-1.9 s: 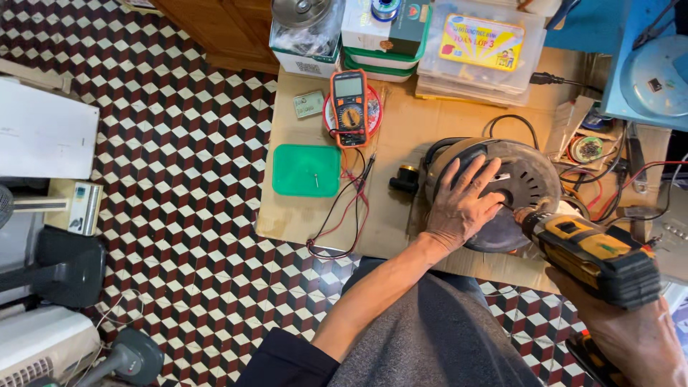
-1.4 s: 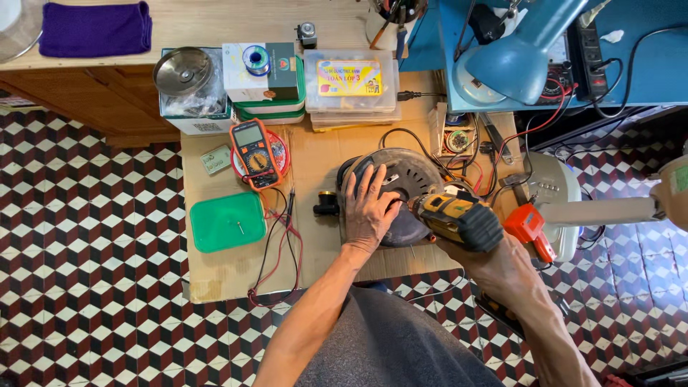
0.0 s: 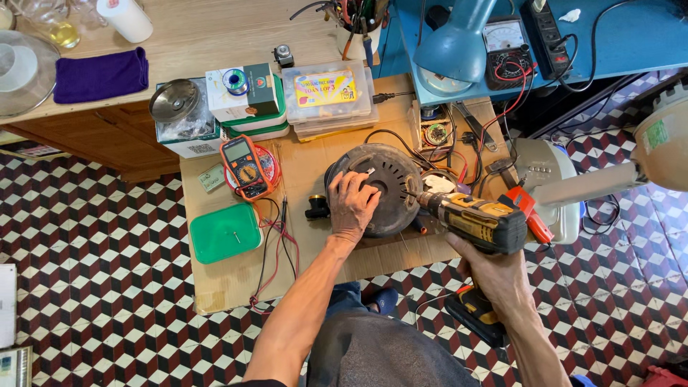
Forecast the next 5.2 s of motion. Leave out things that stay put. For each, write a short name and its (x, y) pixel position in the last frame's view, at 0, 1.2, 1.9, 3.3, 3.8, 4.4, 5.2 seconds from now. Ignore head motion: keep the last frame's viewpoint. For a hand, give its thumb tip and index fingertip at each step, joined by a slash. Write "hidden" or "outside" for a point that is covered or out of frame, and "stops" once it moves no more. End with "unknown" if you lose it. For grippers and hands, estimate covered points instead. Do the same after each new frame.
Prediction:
yellow and black cordless drill: (478, 224) (512, 224) (496, 204) (493, 198) stops
round black vented base cover: (378, 190) (379, 195) (385, 191) (377, 196) (370, 193) (351, 191) (403, 150)
left hand: (378, 194)/(372, 192) (383, 200)/(380, 189) (384, 192)/(382, 185) (281, 222)/(277, 219) (341, 201)/(315, 195) (316, 212)/(327, 212) (362, 121)/(360, 123)
right hand: (448, 239)/(457, 233) (505, 218)/(505, 212) (481, 210)/(484, 216) (420, 181)/(427, 173) (401, 181)/(402, 169) (386, 166)/(382, 149) (441, 160)/(431, 172)

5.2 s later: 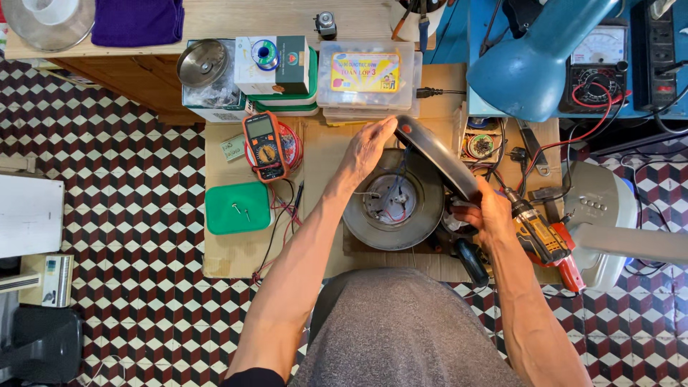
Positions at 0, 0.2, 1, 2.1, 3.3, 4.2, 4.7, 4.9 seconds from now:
round black vented base cover: (439, 158) (435, 135) (426, 144) (426, 144) (426, 144) (426, 144) (426, 144) (395, 150)
steel electric kettle body: (393, 200) (393, 200) (389, 207) (400, 204) (394, 190) (399, 201) (378, 212) (379, 220)
left hand: (393, 122)/(394, 118) (385, 131)/(385, 120) (370, 192)/(346, 162) (378, 154)/(373, 154) (366, 149)/(363, 151) (382, 152)/(379, 154) (357, 163)/(354, 164) (358, 170)/(356, 170)
right hand: (481, 179)/(467, 186) (479, 183)/(462, 193) (452, 233)/(456, 223) (457, 233)/(453, 226) (553, 189)/(548, 189) (553, 190)/(547, 187) (469, 180)/(468, 169) (404, 151)/(403, 137)

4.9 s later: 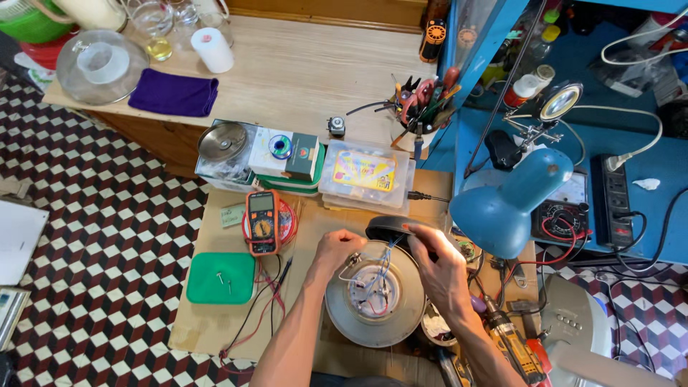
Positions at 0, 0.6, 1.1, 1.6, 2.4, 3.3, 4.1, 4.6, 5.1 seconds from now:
white cup full of tools: (419, 120) (419, 120) (420, 133) (423, 121) (427, 127) (410, 114) (400, 113) (396, 118) (396, 117)
left hand: (362, 243)/(359, 242) (379, 217)/(375, 216) (406, 154)/(406, 140) (418, 134)/(416, 136) (414, 136)/(411, 125) (380, 110)/(380, 94) (393, 116)/(376, 94) (383, 110)/(376, 88) (389, 129)/(371, 92)
right hand: (413, 242)/(413, 228) (430, 166)/(434, 163) (428, 154)/(438, 147) (412, 123)/(428, 120) (437, 113)/(439, 118) (421, 134)/(418, 126) (370, 137)/(374, 128) (408, 125)/(419, 106) (398, 127)/(410, 108)

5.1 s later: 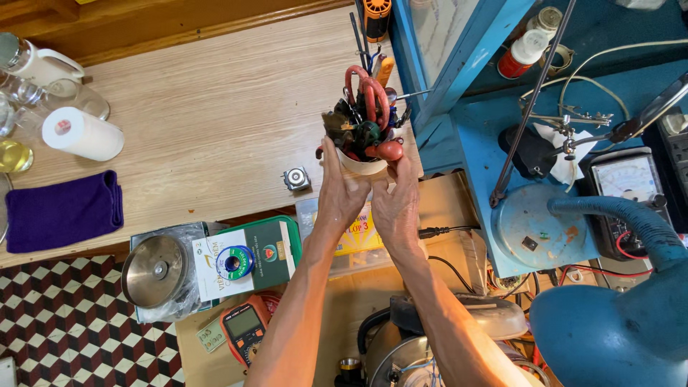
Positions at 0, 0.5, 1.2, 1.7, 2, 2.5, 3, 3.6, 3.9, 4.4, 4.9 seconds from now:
steel electric kettle body: (414, 365) (414, 365) (414, 365) (414, 365) (414, 365) (414, 365) (414, 365) outside outside stops
white cup full of tools: (363, 138) (352, 132) (399, 222) stops
blue and white marker pen: hidden hidden (389, 132) (391, 132) (393, 135) (420, 131) outside outside outside outside outside
left hand: (366, 176)/(320, 133) (372, 166)/(306, 112) (371, 218)/(321, 192) (394, 253)/(352, 223) (401, 262)/(360, 232) (395, 283)/(357, 250) (331, 369)/(324, 341) outside outside outside outside
right hand: (382, 181)/(390, 148) (400, 138)/(405, 127) (386, 139)/(395, 130) (388, 140)/(400, 139) (391, 139)/(403, 137) (460, 121)/(467, 116) outside outside outside outside outside

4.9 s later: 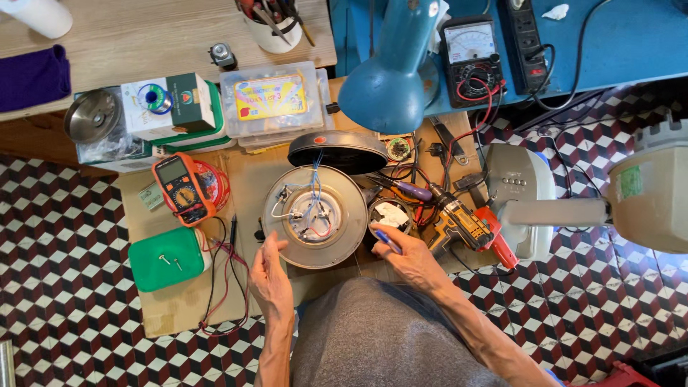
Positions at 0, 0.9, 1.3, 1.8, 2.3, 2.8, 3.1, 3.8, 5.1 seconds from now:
blue and white marker pen: (389, 243) (359, 228) (367, 233) (367, 212) (369, 207) (369, 208) (370, 209) stops
left hand: (269, 244)/(276, 237) (263, 250)/(263, 246) (288, 161)/(288, 157) (294, 166)/(294, 166) stops
right hand: (377, 245)/(373, 235) (361, 242)/(354, 232) (363, 245)/(359, 235) (365, 224)/(360, 218) (366, 217)/(362, 215) (367, 218)/(363, 216) (368, 218)/(363, 216) stops

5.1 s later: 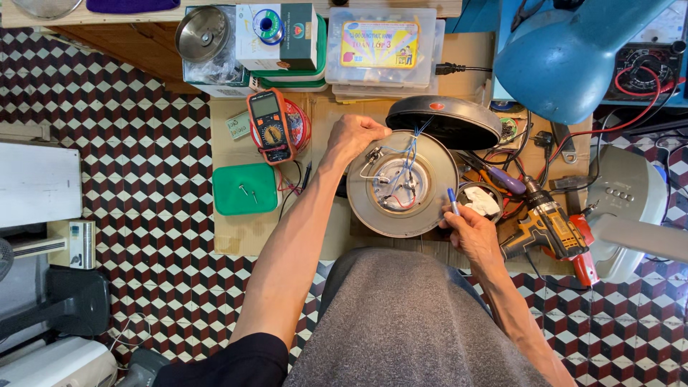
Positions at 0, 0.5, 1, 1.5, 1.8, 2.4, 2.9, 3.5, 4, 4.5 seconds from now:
round black vented base cover: (444, 121) (444, 121) (444, 121) (444, 121) (444, 121) (432, 122) (437, 123) (433, 116) (408, 153) (413, 190)
steel electric kettle body: (402, 184) (403, 184) (402, 185) (404, 184) (405, 183) (396, 186) (392, 169) (383, 159) (390, 200) (384, 218)
blue and white marker pen: (454, 204) (454, 204) (453, 204) (461, 192) (464, 189) (490, 156) (500, 163) (483, 170) (484, 159) (490, 190)
left hand: (387, 133)/(382, 133) (387, 134)/(382, 134) (388, 135)/(383, 134) (389, 134)/(384, 133) (388, 131)/(383, 131) (359, 224)/(342, 199) (345, 185)/(346, 157) (335, 171)/(338, 144) (347, 170)/(354, 151) (346, 182)/(355, 163)
right hand: (450, 214)/(444, 209) (450, 214)/(444, 209) (451, 214)/(445, 209) (454, 201)/(448, 198) (458, 196)/(454, 195) (500, 113)/(489, 122) (512, 140)/(501, 143) (504, 138)/(491, 138) (488, 147)/(469, 146) (490, 187)/(474, 185)

